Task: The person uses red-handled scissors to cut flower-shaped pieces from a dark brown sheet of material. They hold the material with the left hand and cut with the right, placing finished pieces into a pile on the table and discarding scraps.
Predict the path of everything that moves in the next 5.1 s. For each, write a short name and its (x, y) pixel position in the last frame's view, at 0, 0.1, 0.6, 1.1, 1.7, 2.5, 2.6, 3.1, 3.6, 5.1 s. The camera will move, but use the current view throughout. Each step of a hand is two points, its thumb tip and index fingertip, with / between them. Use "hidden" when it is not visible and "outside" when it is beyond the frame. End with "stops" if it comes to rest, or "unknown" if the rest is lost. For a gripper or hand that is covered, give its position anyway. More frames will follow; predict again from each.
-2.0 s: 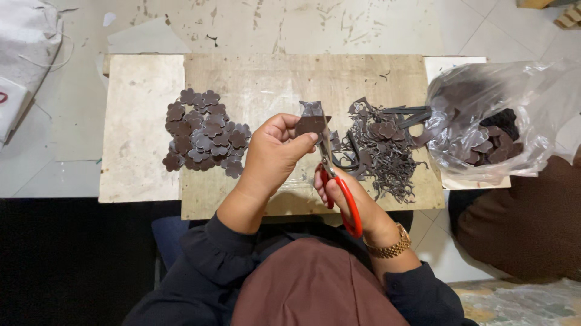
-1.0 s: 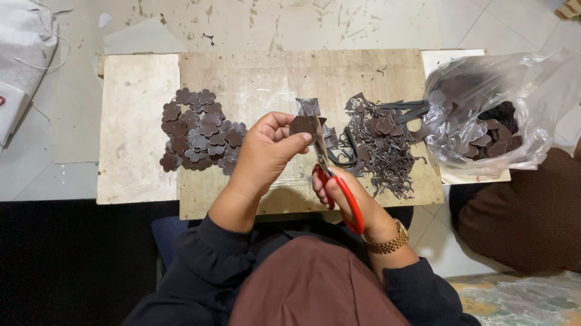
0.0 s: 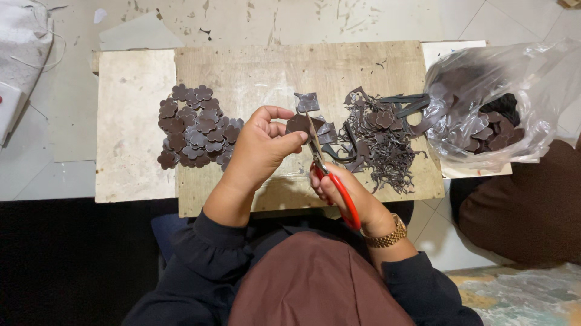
dark brown piece of sheet material: (301, 126) (302, 125) (304, 125) (309, 132) (310, 131) (310, 135) (310, 135) (310, 134) (314, 133) (302, 126)
left hand: (303, 135)/(293, 116) (303, 134)/(293, 115) (305, 132)/(298, 121) (312, 136)/(305, 133) (313, 136)/(304, 133) (313, 135)/(313, 135) (311, 135)/(311, 135) (312, 136)/(313, 136) (313, 136)/(312, 137) (306, 126)/(305, 127)
right hand: (321, 180)/(315, 186) (322, 177)/(316, 186) (325, 177)/(317, 184) (332, 182)/(308, 184) (333, 183)/(313, 179) (333, 181)/(309, 167) (333, 182)/(308, 175) (329, 178)/(310, 170) (334, 173)/(311, 177) (325, 169)/(323, 186)

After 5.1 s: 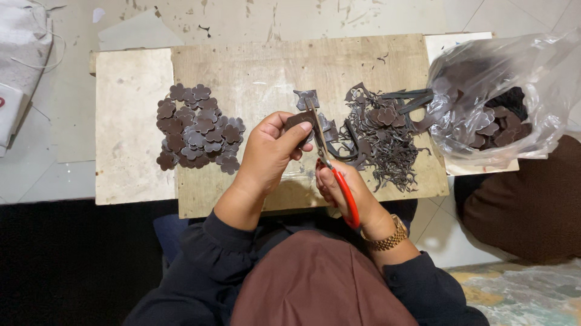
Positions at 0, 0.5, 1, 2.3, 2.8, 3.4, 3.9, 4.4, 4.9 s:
left hand: (305, 125)/(304, 125) (305, 119)/(306, 121) (307, 120)/(311, 122) (292, 119)/(306, 126) (306, 132)/(311, 136) (303, 129)/(306, 134) (305, 130)/(307, 134) stops

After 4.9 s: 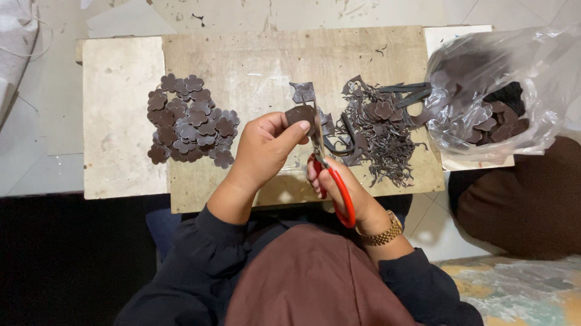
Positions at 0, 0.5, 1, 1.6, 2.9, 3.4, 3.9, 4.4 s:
dark brown piece of sheet material: (300, 119) (300, 118) (302, 123) (303, 128) (305, 128) (308, 129) (311, 125) (303, 124)
right hand: (323, 172)/(313, 180) (325, 170)/(318, 182) (322, 174)/(310, 179) (326, 174)/(306, 177) (328, 173)/(303, 165) (331, 171)/(306, 180) (325, 161)/(312, 175) (322, 164)/(316, 182)

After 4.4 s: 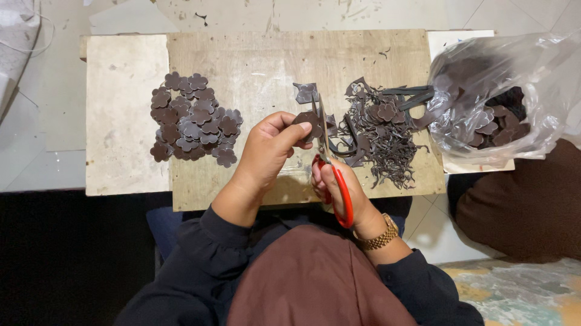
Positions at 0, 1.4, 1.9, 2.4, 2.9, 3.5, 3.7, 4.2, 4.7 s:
dark brown piece of sheet material: (308, 125) (301, 118) (303, 116) (307, 114) (306, 114) (301, 114) (299, 114) (298, 123) (298, 125)
left hand: (305, 126)/(304, 129) (300, 116)/(303, 124) (301, 114)/(307, 122) (304, 121)/(310, 129) (303, 121)/(308, 128) (299, 119)/(302, 129) (298, 120)/(301, 130) (298, 129)/(296, 140) (297, 130)/(295, 138)
right hand: (326, 165)/(319, 182) (317, 171)/(304, 178) (320, 164)/(307, 179) (322, 163)/(309, 175) (322, 163)/(315, 180) (322, 167)/(317, 184) (322, 167)/(317, 183) (320, 171)/(313, 185) (321, 172)/(317, 189)

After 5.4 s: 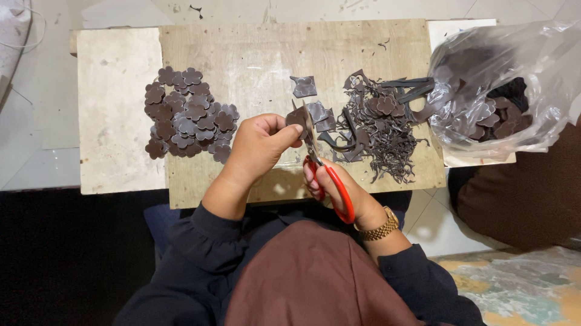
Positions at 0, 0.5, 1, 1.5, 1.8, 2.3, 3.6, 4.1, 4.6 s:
dark brown piece of sheet material: (298, 121) (305, 122) (304, 124) (309, 128) (305, 129) (305, 127) (293, 123) stops
left hand: (297, 128)/(295, 137) (304, 127)/(303, 128) (304, 123)/(303, 120) (307, 126)/(305, 125) (305, 128)/(302, 128) (304, 127)/(300, 129) (293, 119)/(290, 113) (295, 120)/(290, 119) (299, 122)/(291, 122)
right hand: (319, 167)/(312, 182) (323, 172)/(302, 174) (326, 169)/(305, 174) (329, 169)/(304, 170) (326, 171)/(303, 176) (324, 162)/(312, 177) (314, 171)/(306, 181) (309, 173)/(304, 178) (312, 170)/(305, 176)

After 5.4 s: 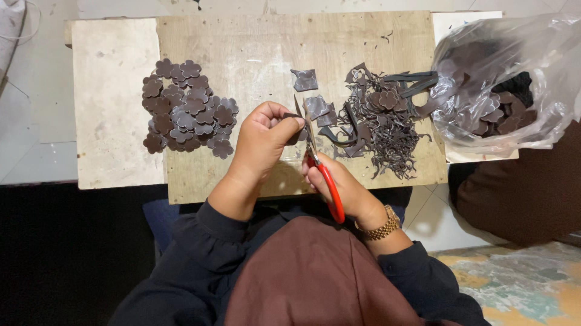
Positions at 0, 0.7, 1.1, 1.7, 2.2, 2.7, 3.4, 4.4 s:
dark brown piece of sheet material: (293, 125) (293, 125) (291, 124) (287, 120) (289, 109) (290, 110) (291, 106) (295, 106)
left hand: (299, 120)/(291, 119) (299, 119)/(290, 118) (295, 119)/(289, 117) (290, 117)/(287, 114) (292, 114)/(291, 105) (292, 113)/(289, 110) stops
right hand: (310, 171)/(305, 174) (315, 164)/(311, 177) (320, 163)/(318, 182) (317, 164)/(317, 181) (303, 169)/(312, 163) (303, 173)/(301, 159) (319, 165)/(300, 166) (318, 163)/(303, 168)

